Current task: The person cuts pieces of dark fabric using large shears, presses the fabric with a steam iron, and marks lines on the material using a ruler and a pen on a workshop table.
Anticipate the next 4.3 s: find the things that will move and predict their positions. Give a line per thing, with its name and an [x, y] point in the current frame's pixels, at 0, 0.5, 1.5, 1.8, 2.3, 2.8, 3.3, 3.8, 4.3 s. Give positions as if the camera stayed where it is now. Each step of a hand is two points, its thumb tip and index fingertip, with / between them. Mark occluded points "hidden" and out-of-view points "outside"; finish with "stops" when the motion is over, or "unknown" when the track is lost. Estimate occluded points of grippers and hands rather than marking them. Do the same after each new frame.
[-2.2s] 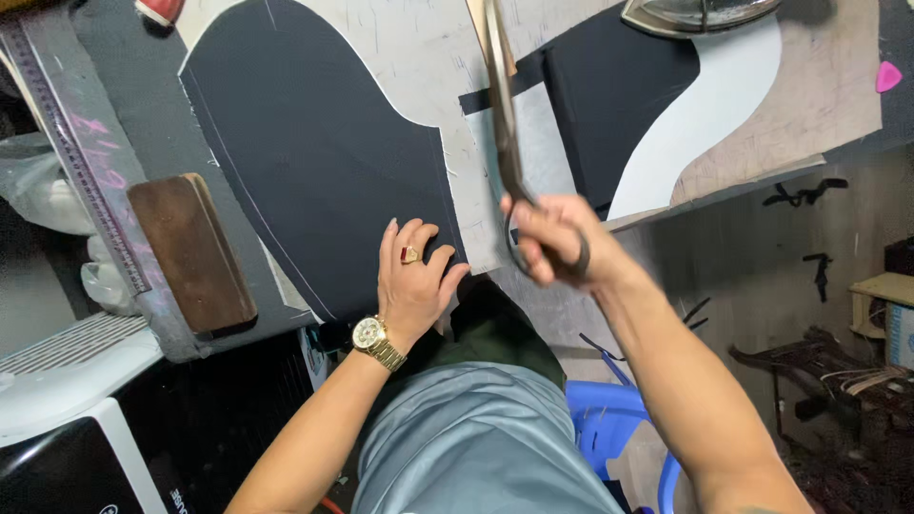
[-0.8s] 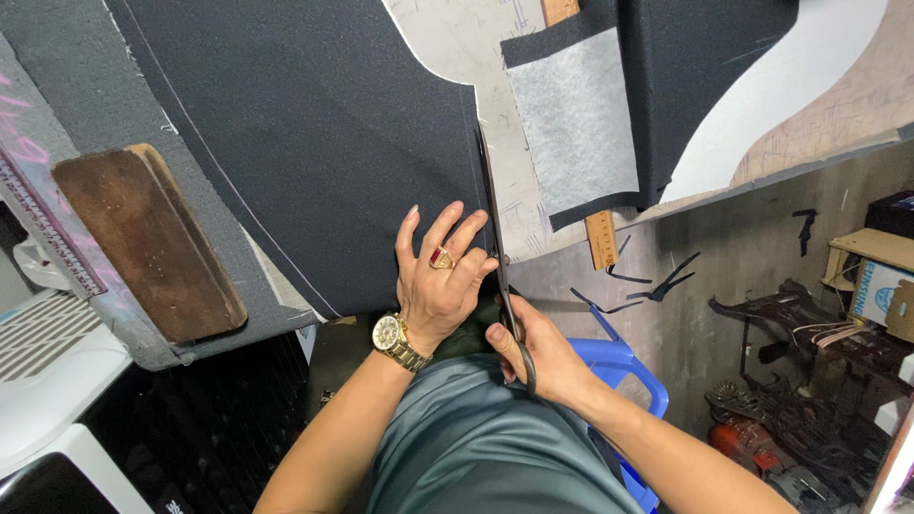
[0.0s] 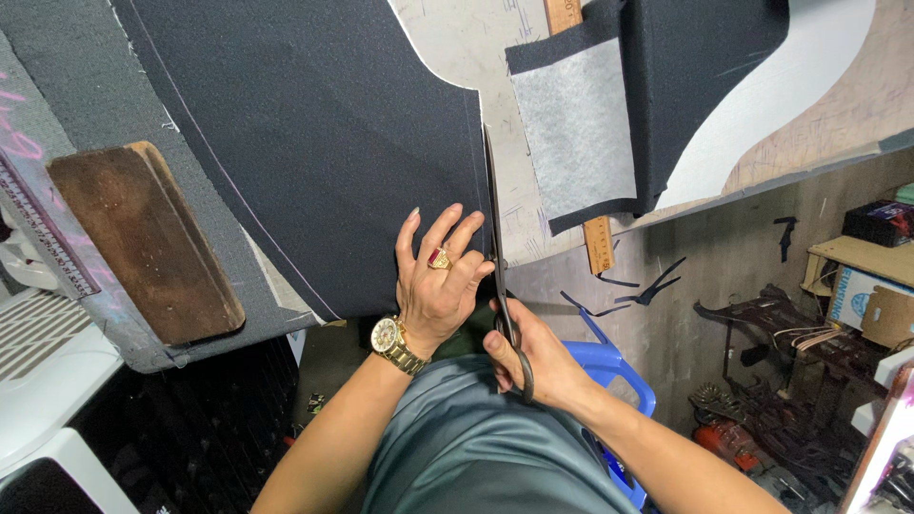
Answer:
large metal shears: [500, 268] [495, 237] [586, 256] [649, 260] [642, 257] [640, 256] [576, 189] outside outside
dark sleeve fabric piece with chalk line: [326, 150] [325, 152] [302, 119] [327, 150] stops
left hand: [495, 264]/[480, 261] [489, 265]/[476, 259] [465, 198]/[462, 144] [523, 342]/[546, 295] [505, 263]/[504, 203] [541, 315]/[565, 284] [363, 307]/[364, 297] [591, 299]/[582, 288] [235, 264]/[162, 262]
right hand: [481, 334]/[479, 318] [472, 304]/[472, 291] [581, 326]/[547, 295] [631, 333]/[589, 292] [627, 325]/[586, 290] [621, 330]/[588, 297] [570, 267]/[572, 223] outside outside

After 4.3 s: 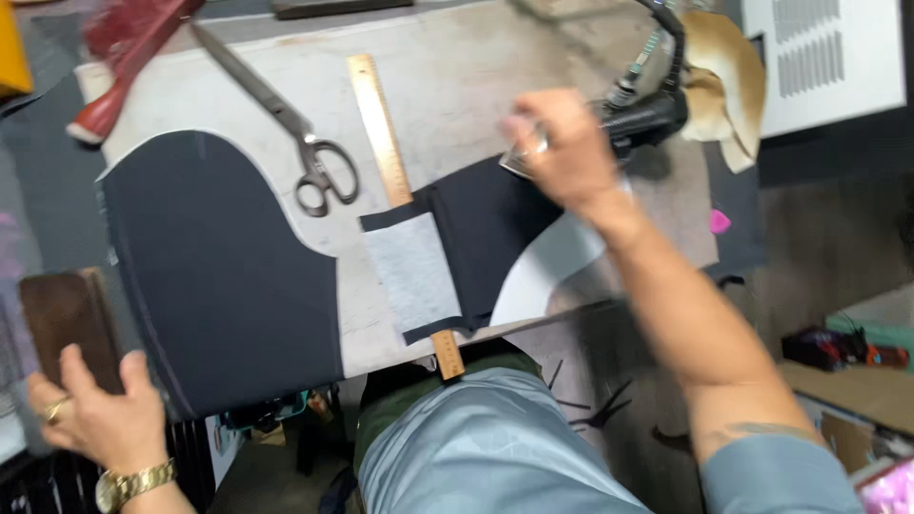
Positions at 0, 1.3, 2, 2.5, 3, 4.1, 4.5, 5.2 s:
large metal shears: [290, 121] [290, 121] [290, 121] [290, 121] [290, 121] [305, 210] [440, 352] [427, 353]
dark sleeve fabric piece with chalk line: [221, 278] [221, 278] [221, 278] [221, 278] [221, 278] [221, 292] [236, 299] [243, 331]
brown wooden pressing block: [71, 328] [512, 76] [506, 66] [499, 84] [548, 127] [465, 175] stops
steam iron: [621, 131] [606, 134] [576, 187] [583, 184] [594, 181] [609, 179] stops
left hand: [136, 356]/[74, 350] [508, 123]/[509, 84] [498, 117]/[496, 75] [507, 140]/[497, 100] [542, 171]/[538, 133] [298, 353]/[270, 327] [271, 329]/[241, 311] [272, 326]/[248, 305]
right hand: [509, 125]/[516, 110] [655, 92]/[653, 97] [586, 208]/[619, 176] [601, 202]/[617, 179] [611, 201]/[618, 179] [316, 259]/[338, 272] [475, 391]/[489, 388] [462, 393]/[485, 389]

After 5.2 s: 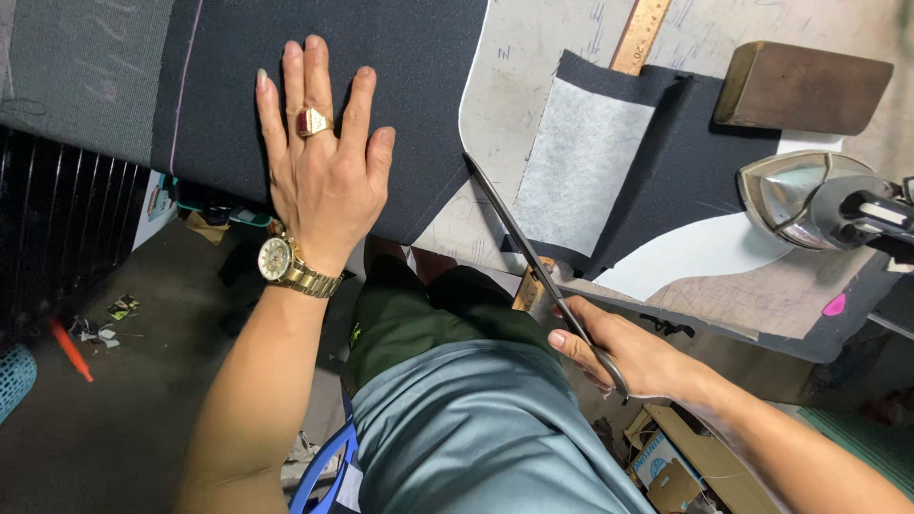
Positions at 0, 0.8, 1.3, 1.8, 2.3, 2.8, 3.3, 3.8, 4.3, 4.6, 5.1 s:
large metal shears: [543, 274] [539, 285] [527, 280] [520, 274] [501, 271] [486, 269] [473, 270] [486, 295] [447, 249] [442, 244] [425, 239]
dark sleeve fabric piece with chalk line: [328, 100] [325, 95] [329, 85] [329, 84] [326, 83] [326, 77] [331, 64] [324, 45] [323, 30] [322, 28] [323, 19]
left hand: [388, 122]/[369, 67] [383, 118]/[368, 66] [387, 120]/[369, 67] [388, 118]/[370, 64] [388, 118]/[370, 63] [383, 115]/[370, 62] [422, 162]/[423, 125] [459, 167]/[446, 158] [444, 160]/[435, 153] [444, 162]/[436, 154] [431, 150]/[432, 147]
right hand: [552, 338]/[570, 345] [540, 345]/[544, 348] [525, 343]/[532, 341] [514, 343]/[522, 342] [489, 339]/[505, 347] [467, 334]/[484, 345] [440, 343]/[460, 354] [476, 364]/[460, 372] [418, 317]/[414, 315] [410, 314]/[410, 314] [380, 301]/[388, 314]

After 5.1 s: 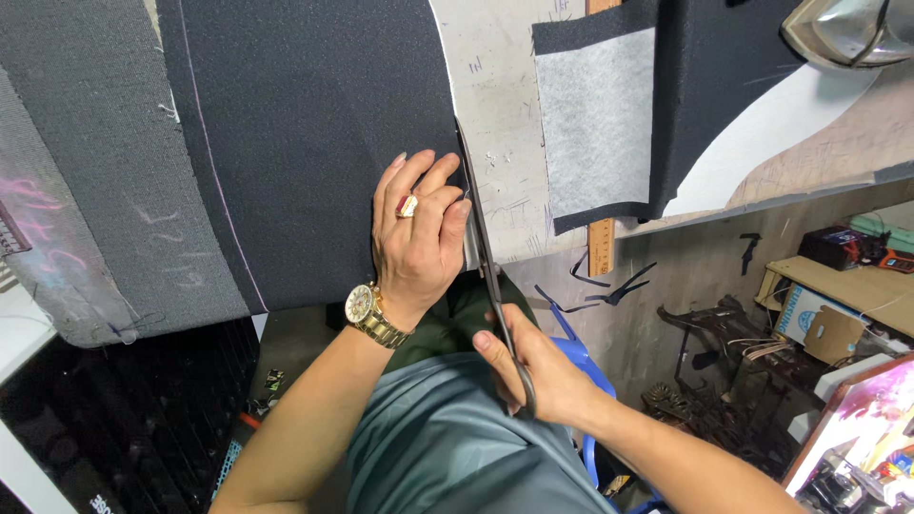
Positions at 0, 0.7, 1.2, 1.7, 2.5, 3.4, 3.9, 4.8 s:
large metal shears: [488, 271] [476, 247] [476, 230] [470, 206] [474, 195] [490, 167] [487, 140] [639, 255]
dark sleeve fabric piece with chalk line: [317, 143] [312, 146] [312, 139] [310, 136] [307, 123] [305, 115] [304, 116] [296, 181]
left hand: [460, 207]/[457, 195] [456, 204]/[452, 198] [446, 205]/[447, 201] [439, 206]/[442, 200] stops
right hand: [475, 336]/[485, 338] [463, 316]/[464, 315] [466, 314]/[466, 298] [463, 278]/[460, 278] [476, 269]/[470, 275] [498, 250]/[496, 255] [491, 232]/[498, 233] [627, 327]/[599, 301]

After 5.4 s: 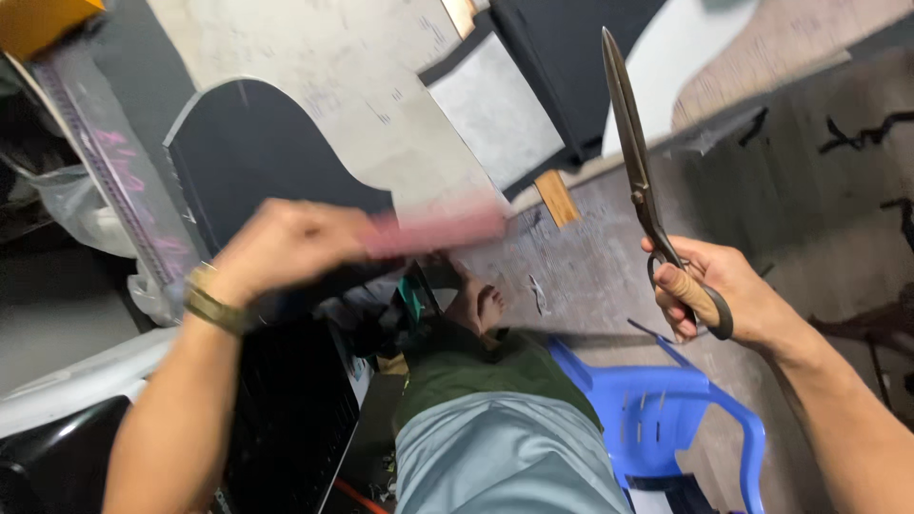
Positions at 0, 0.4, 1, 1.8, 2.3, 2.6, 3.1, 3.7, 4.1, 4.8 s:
large metal shears: [643, 197] [640, 240] [345, 83] [325, 85] stops
steam iron: outside outside outside outside outside outside [685, 16] [703, 18] [707, 18] [732, 0]
red hand brush: [428, 231] [450, 302] outside outside stops
left hand: [360, 247]/[370, 232] [386, 303]/[391, 295] outside outside [700, 29]/outside outside outside outside outside [312, 218]/[301, 202]
right hand: [658, 272]/[638, 256] [631, 309]/[644, 315] [371, 150]/[370, 114] outside outside outside [694, 34]/outside [699, 34]/outside [703, 33]/outside [561, 63]/[553, 38]

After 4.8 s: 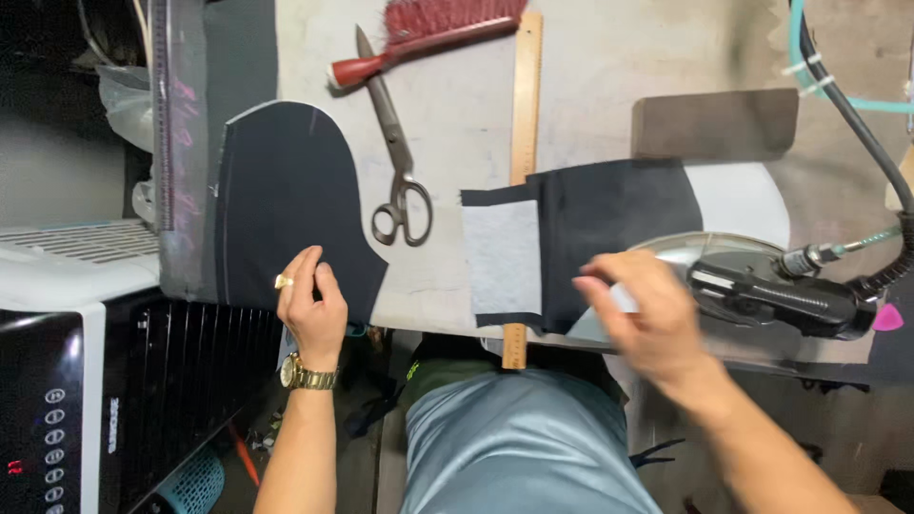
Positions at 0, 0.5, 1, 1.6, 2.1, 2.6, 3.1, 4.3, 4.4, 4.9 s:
large metal shears: [396, 147] [412, 163] [436, 262] [414, 329] [386, 324] [388, 322] [391, 319] [416, 302] [415, 298] [428, 295]
dark sleeve fabric piece with chalk line: [293, 207] [303, 238] [304, 253] [312, 247] stops
left hand: [323, 259]/[321, 244] [349, 269]/[339, 236] [383, 285]/[371, 259] [373, 292]/[368, 290] stops
right hand: [576, 283]/[579, 264] [429, 239]/[432, 210] [440, 316]/[450, 317] [411, 381]/[421, 389] [375, 375]/[388, 387] [374, 370]/[388, 379] [381, 368]/[399, 380] [422, 354]/[432, 362] [422, 351]/[431, 360] [435, 350]/[448, 353]

